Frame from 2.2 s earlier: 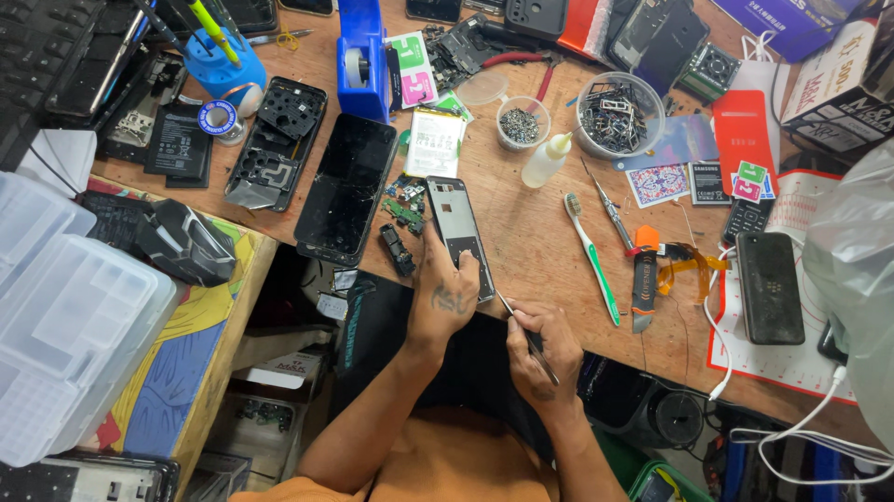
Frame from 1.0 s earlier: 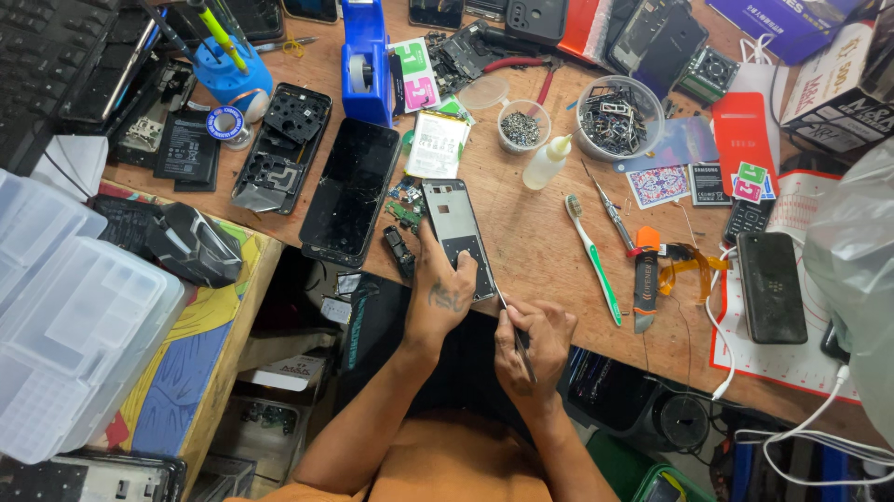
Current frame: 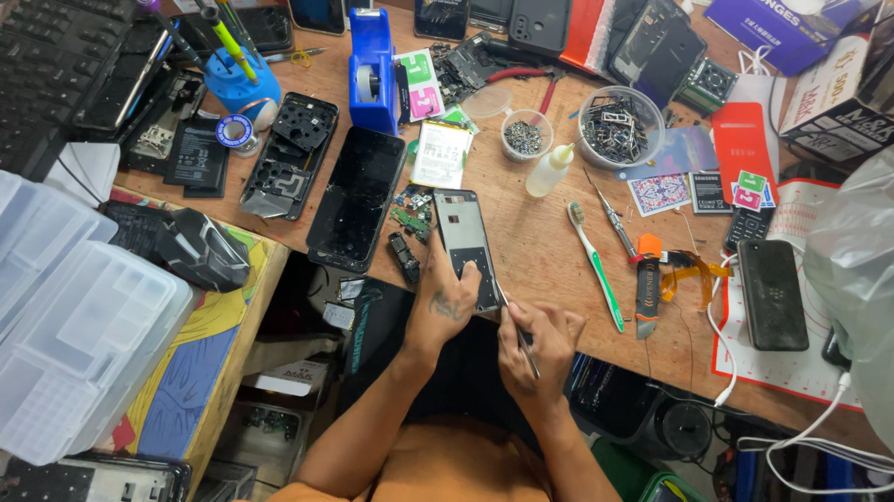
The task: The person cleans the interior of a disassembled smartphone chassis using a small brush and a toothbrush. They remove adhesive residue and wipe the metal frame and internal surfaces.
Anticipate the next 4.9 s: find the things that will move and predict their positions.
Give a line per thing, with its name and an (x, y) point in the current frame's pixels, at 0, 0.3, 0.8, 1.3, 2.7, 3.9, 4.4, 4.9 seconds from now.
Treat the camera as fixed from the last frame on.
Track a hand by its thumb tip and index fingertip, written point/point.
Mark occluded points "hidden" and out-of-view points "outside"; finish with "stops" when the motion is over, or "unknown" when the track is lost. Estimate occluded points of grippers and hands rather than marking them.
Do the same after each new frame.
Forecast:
silver and black smartphone chassis: (467, 250) (476, 264) stops
thin metal scraping tool: (520, 336) (530, 351) (531, 349) (533, 336) (528, 341) (537, 330) stops
left hand: (472, 265)/(448, 229) (482, 279)/(445, 222) stops
right hand: (506, 311)/(510, 305) (517, 322)/(521, 320) (516, 319)/(522, 315) (517, 308)/(522, 302) (514, 315)/(518, 311) (522, 306)/(527, 305) stops

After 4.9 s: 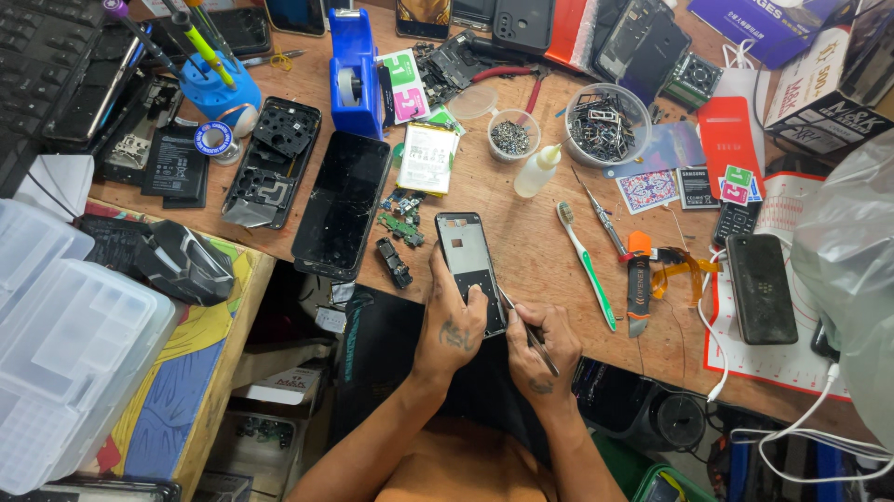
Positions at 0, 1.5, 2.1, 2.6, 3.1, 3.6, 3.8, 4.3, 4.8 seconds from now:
silver and black smartphone chassis: (469, 272) (462, 268) (465, 270) (478, 296) (482, 298) (480, 296) (478, 297) (476, 303) (470, 312)
thin metal scraping tool: (529, 335) (516, 311) (513, 289) (515, 289) (517, 284) (515, 288) (515, 283) (533, 286) (554, 285)
left hand: (476, 288)/(442, 242) (472, 283)/(435, 243) (472, 288)/(439, 243) (473, 285)/(425, 221) (470, 286)/(446, 223) (470, 284)/(441, 223) (467, 284)/(438, 220) (468, 284)/(435, 220) (469, 293)/(449, 231)
right hand: (514, 309)/(519, 310) (501, 292)/(508, 289) (496, 273)/(504, 273) (501, 275)/(510, 273) (499, 270)/(506, 269) (498, 271)/(507, 274) (497, 270)/(503, 267) (510, 265)/(515, 263) (534, 271)/(531, 266)

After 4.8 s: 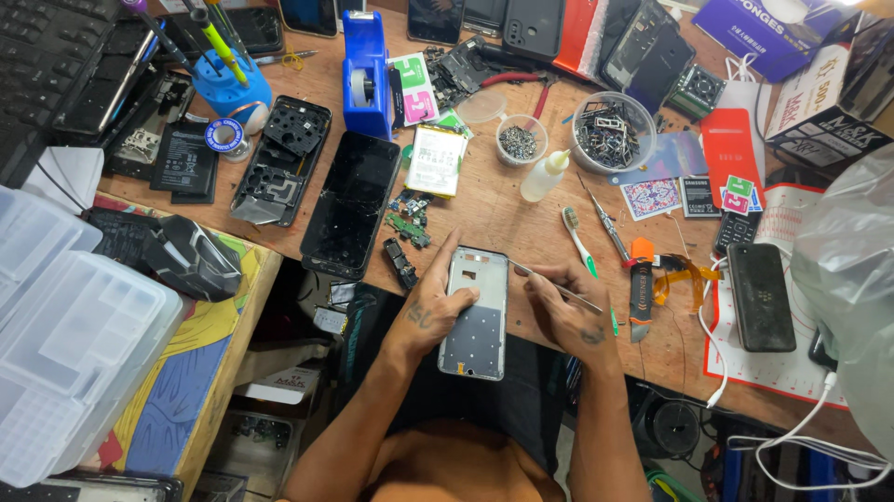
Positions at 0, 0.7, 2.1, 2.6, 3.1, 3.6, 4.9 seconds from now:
silver and black smartphone chassis: (475, 312) (472, 306) (457, 298) (463, 304) (452, 288) stops
thin metal scraping tool: (559, 287) (568, 291) (542, 341) (543, 339) (542, 336) (539, 335) (524, 299)
left hand: (474, 293)/(455, 231) (507, 323)/(487, 266) (492, 307)/(482, 260) (498, 312)/(485, 262) (493, 300)/(469, 252) stops
right hand: (539, 272)/(536, 267) (534, 284)/(536, 276) (529, 321)/(530, 314) (530, 321)/(530, 313) (525, 314)/(526, 306) (524, 313)/(526, 306) (510, 283)/(514, 274)

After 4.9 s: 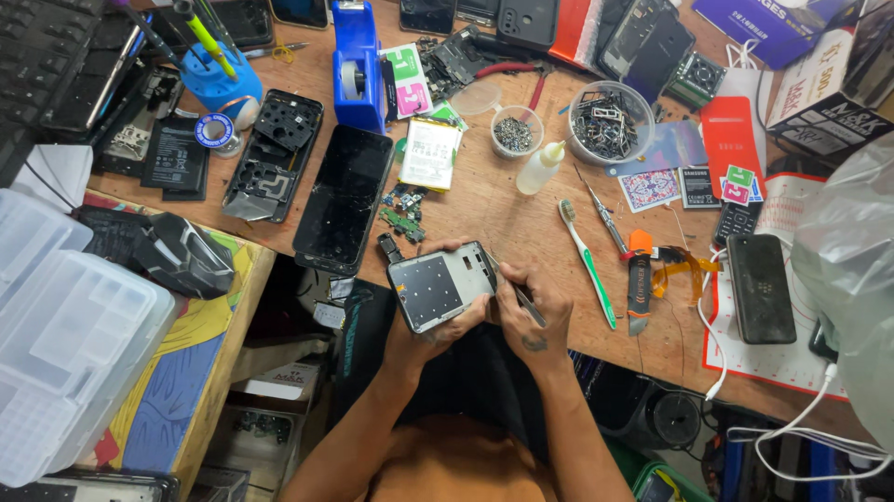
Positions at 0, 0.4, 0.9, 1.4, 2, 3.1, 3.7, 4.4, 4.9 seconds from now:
silver and black smartphone chassis: (443, 286) (442, 286) (443, 286) (442, 287) (438, 280) (437, 281) (441, 266) (452, 239) (464, 252)
thin metal scraping tool: (520, 296) (519, 288) (523, 294) (523, 292) (523, 283) (520, 291) (529, 294) (518, 315) (515, 313)
left hand: (484, 302)/(464, 253) (484, 303)/(464, 252) (483, 303)/(463, 252) (483, 302)/(466, 253) (478, 294)/(458, 242) (476, 298)/(459, 251) (470, 282)/(466, 251) (470, 254)/(474, 252) (487, 270)/(481, 267)
right hand: (505, 279)/(509, 270) (502, 275)/(507, 267) (506, 278)/(509, 266) (505, 277)/(507, 266) (505, 272)/(503, 258) (503, 279)/(506, 267) (512, 285)/(510, 276) (501, 300)/(506, 293) (503, 304)/(507, 295)

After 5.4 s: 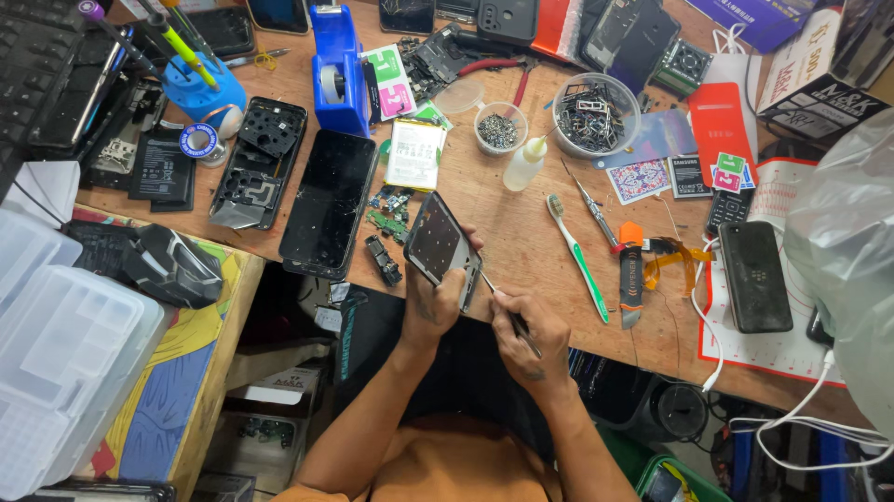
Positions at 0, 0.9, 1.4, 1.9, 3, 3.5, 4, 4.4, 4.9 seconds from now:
silver and black smartphone chassis: (444, 251) (451, 249) (450, 247) (451, 254) (433, 259) (426, 256) (445, 260) (430, 243) (436, 246)
thin metal scraping tool: (513, 318) (503, 348) (483, 344) (480, 363) (553, 277) (543, 270) stops
green and white toothbrush: (578, 257) (578, 257) (578, 257) (578, 257) (578, 257) (585, 248) (491, 275) (528, 326) (530, 317)
left hand: (454, 274)/(471, 242) (460, 275)/(481, 241) (458, 267)/(478, 234) (458, 271)/(466, 231) (455, 264)/(452, 231) (392, 257)/(452, 225) (401, 251)/(468, 235) (389, 247)/(460, 221) (406, 271)/(463, 215)
right hand: (496, 302)/(500, 296) (491, 335)/(491, 325) (476, 336)/(476, 326) (471, 333)/(475, 323) (547, 270)/(562, 262) (590, 268)/(600, 266) (508, 297)/(502, 266) (542, 344)/(536, 316) (537, 349)/(530, 320)

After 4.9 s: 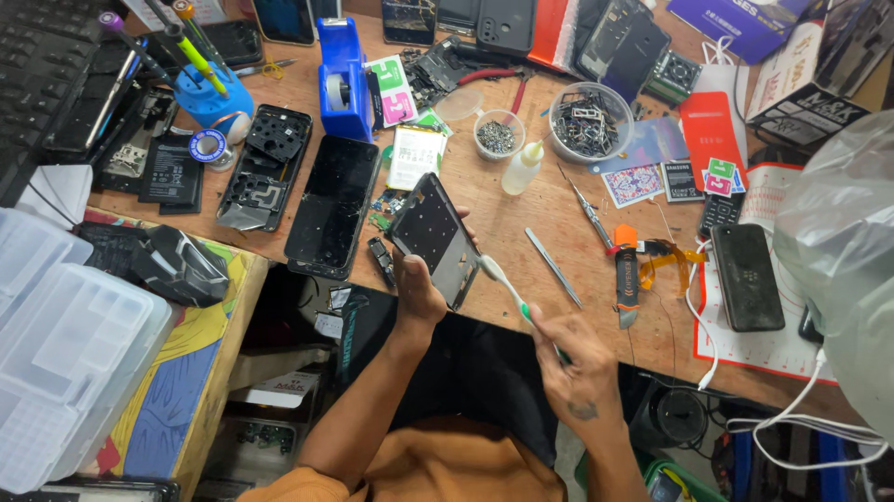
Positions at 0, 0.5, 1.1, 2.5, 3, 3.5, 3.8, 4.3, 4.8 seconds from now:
silver and black smartphone chassis: (436, 241) (429, 237) (382, 230) (333, 240) (331, 239) (398, 246) (445, 272) (433, 277) (449, 298)
green and white toothbrush: (527, 311) (500, 332) (537, 276) (519, 270) (514, 307) (531, 290) (492, 287) (489, 323) (513, 268)
left hand: (407, 263)/(461, 214) (405, 268)/(447, 202) (356, 268)/(393, 192) (296, 281)/(348, 199) (296, 276)/(351, 196) (345, 242)/(414, 200) (401, 253)/(463, 234) (394, 259)/(450, 241) (408, 273)/(469, 265)
right hand: (534, 344)/(527, 315) (525, 354)/(515, 323) (550, 298)/(546, 270) (547, 289)/(528, 266) (549, 317)/(525, 294) (551, 315)/(543, 281) (508, 311)/(500, 279) (507, 347)/(501, 319) (519, 289)/(523, 261)

